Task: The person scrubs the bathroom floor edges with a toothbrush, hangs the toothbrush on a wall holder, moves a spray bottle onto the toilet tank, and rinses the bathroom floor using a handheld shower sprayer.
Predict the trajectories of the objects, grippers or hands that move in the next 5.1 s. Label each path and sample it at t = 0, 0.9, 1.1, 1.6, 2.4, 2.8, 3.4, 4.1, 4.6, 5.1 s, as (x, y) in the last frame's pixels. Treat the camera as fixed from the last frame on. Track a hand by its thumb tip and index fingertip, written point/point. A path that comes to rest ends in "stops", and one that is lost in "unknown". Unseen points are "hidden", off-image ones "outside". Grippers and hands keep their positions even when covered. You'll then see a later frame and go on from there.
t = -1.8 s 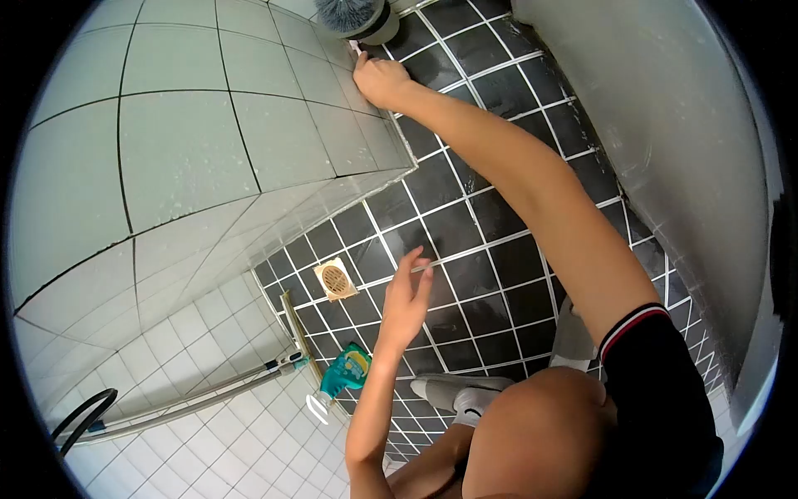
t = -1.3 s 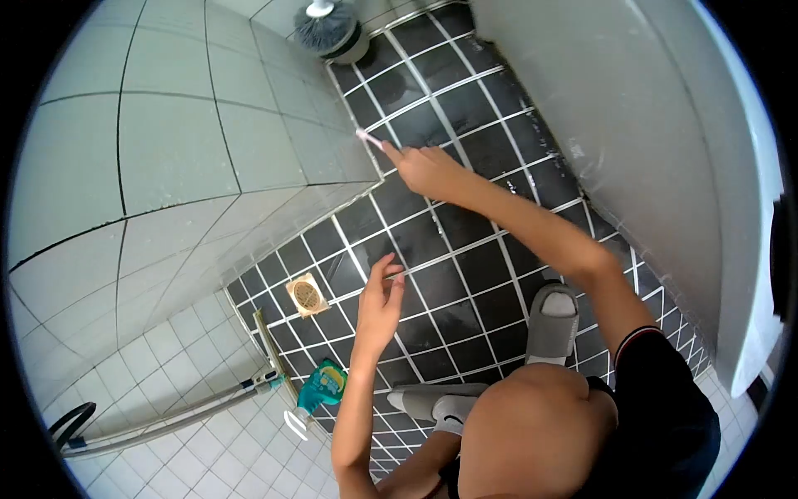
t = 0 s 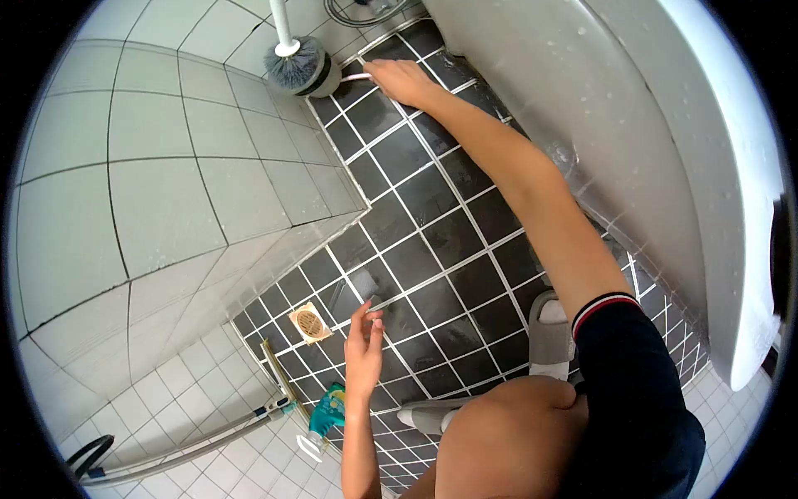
pink toothbrush: (357, 77) (377, 56) (366, 57) (385, 257) hidden hidden hidden hidden hidden hidden
left hand: (380, 320)/(371, 304) (364, 326)/(357, 310) (364, 329)/(356, 312) (377, 321)/(381, 305) unknown
right hand: (377, 78)/(372, 73) (394, 69)/(397, 69) (386, 64)/(391, 64) (405, 276)/(401, 283) unknown

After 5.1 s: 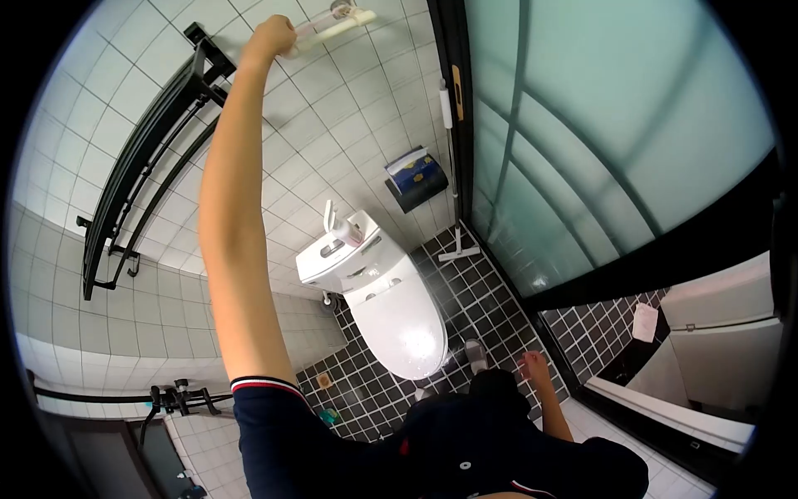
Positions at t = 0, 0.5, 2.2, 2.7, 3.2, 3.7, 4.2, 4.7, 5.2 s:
teal spray bottle: (328, 417) (328, 417) (328, 417) (328, 417) (328, 417) (328, 417) (328, 417) (327, 414) (320, 441)
black handheld shower sprayer: hidden hidden hidden hidden hidden (282, 436) (335, 386) (350, 393) (334, 407)
left hand: (289, 37)/(290, 34) (298, 28)/(293, 28) (155, 415)/(155, 418) unknown
right hand: (527, 355)/(523, 356) (529, 355)/(525, 355) (167, 494)/(168, 497) unknown

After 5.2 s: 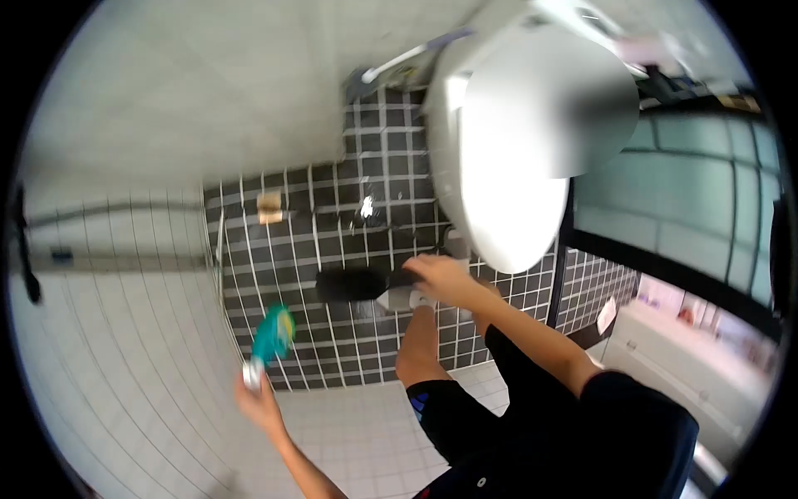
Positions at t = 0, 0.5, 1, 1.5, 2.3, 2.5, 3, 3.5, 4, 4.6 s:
teal spray bottle: (271, 339) hidden outside outside outside outside outside (368, 143) (371, 156) (501, 21)
black handheld shower sprayer: (362, 283) (409, 341) (518, 328) (450, 265) outside outside (216, 468) (264, 323) (269, 357) (132, 440)
right hand: (419, 285)/(409, 267) (468, 327)/(457, 308) (545, 320)/(543, 302) (522, 290)/(499, 254) outside (438, 497)/(417, 484) (469, 239)/(462, 228) (371, 180)/(359, 180) (367, 169)/(370, 158) outside

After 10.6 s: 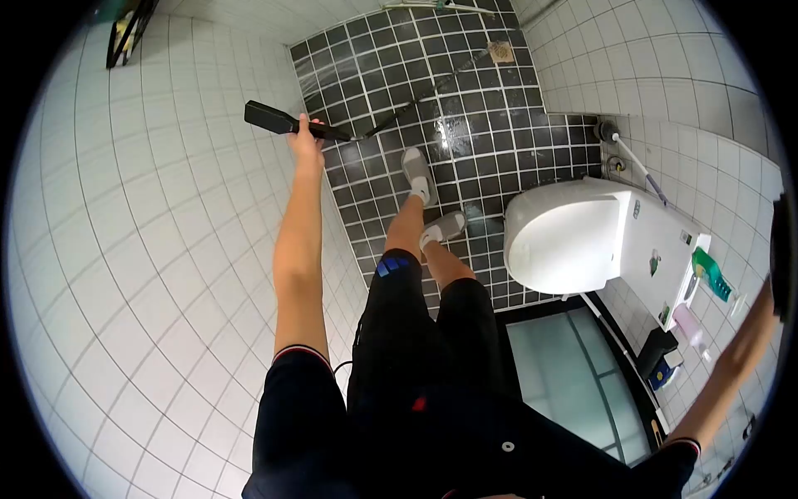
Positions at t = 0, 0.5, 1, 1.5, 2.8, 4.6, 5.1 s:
black handheld shower sprayer: (282, 121) (317, 227) (301, 276) (458, 275) (496, 223) hidden hidden
left hand: (307, 122)/(308, 126) (340, 213)/(350, 218) (343, 290)/(338, 289) (423, 292)/(426, 270) (480, 234)/(477, 223) unknown

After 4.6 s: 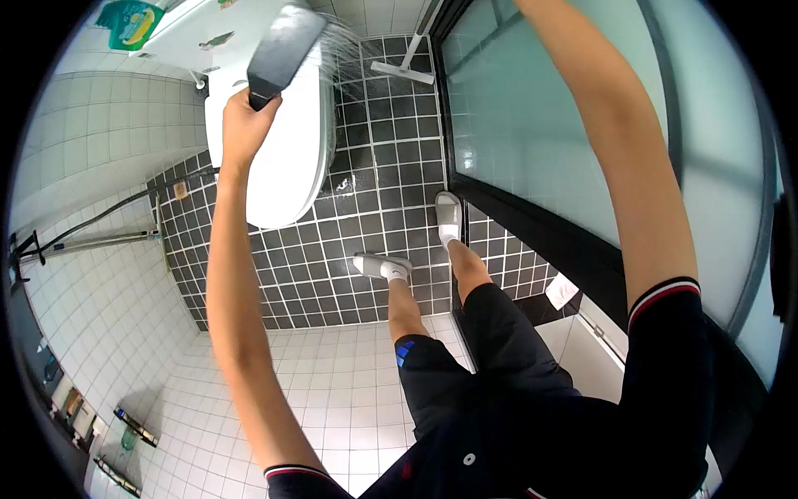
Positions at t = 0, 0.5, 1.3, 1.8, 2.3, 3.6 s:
black handheld shower sprayer: hidden hidden (291, 323) (312, 314) (272, 377) (287, 426)
white long-handled floor squeegee: (421, 27) (421, 27) (421, 27) (437, 9) (445, 85) (670, 271)

